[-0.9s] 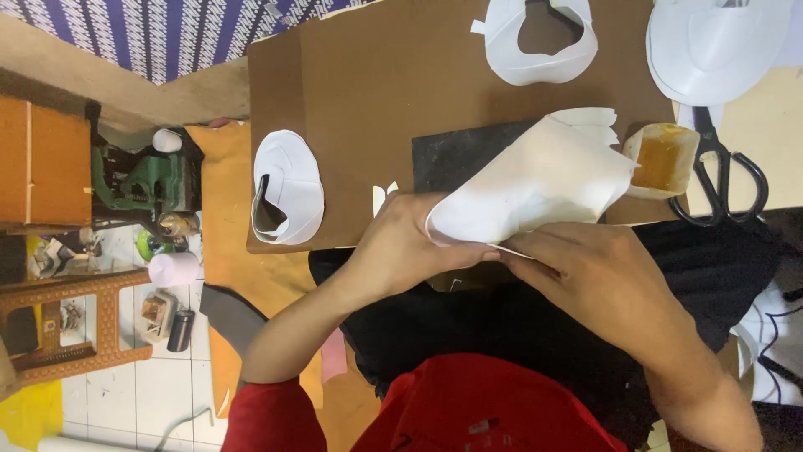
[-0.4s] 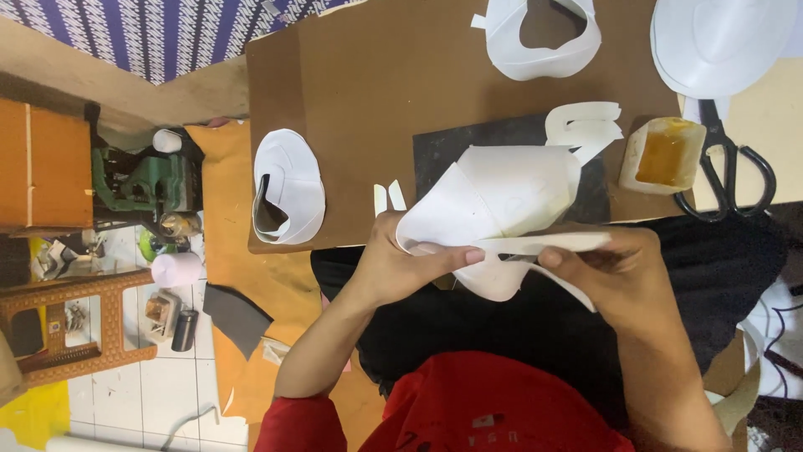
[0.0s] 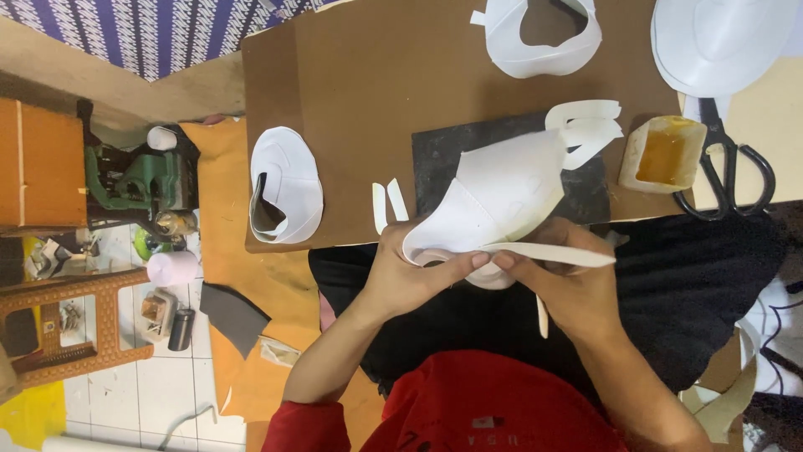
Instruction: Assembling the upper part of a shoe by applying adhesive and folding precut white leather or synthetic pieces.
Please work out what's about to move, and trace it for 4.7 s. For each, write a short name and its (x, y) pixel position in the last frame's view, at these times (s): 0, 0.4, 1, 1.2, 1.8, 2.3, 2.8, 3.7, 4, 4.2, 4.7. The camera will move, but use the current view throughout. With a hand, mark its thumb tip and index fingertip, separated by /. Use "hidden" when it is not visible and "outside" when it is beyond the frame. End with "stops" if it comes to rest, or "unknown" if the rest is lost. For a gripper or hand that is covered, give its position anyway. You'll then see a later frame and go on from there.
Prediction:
white leather shoe upper: (489, 211) (466, 219) (462, 233) (457, 247) (462, 253) (461, 261) (461, 272) (476, 248) (474, 259) stops
left hand: (480, 264)/(466, 255) (467, 270)/(465, 243) (473, 266)/(453, 255) (467, 275)/(448, 263) (465, 291)/(460, 261) (461, 311)/(463, 263) (461, 312)/(465, 283) (486, 291)/(483, 244) (497, 270)/(477, 217) (504, 269)/(480, 210) (497, 262)/(478, 221)
right hand: (499, 256)/(518, 247) (482, 257)/(497, 251) (488, 264)/(497, 251) (493, 267)/(506, 254) (508, 275)/(524, 266) (510, 278)/(535, 271) (518, 276)/(522, 279) (501, 253)/(514, 214) (497, 260)/(497, 205) (488, 266)/(494, 197) (492, 275)/(497, 237)

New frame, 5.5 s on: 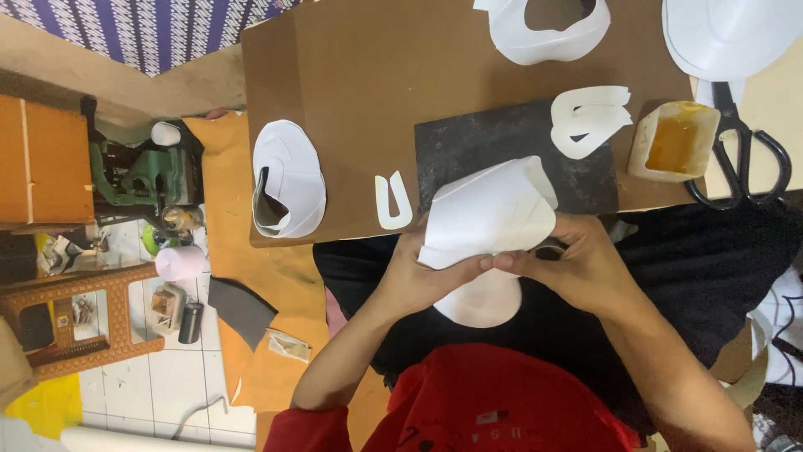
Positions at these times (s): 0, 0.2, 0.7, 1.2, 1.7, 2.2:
white leather shoe upper: (483, 239) (476, 242) (459, 248) (466, 190) (452, 198) (449, 200)
left hand: (499, 265)/(486, 233) (486, 270)/(473, 244) (470, 226)/(470, 201) (449, 200)/(425, 180) (452, 225)/(455, 186) (453, 232)/(450, 197)
right hand: (497, 260)/(494, 233) (526, 228)/(527, 228) (537, 263)/(489, 212) (503, 211)/(501, 197) (514, 244)/(502, 224) (486, 267)/(489, 233)

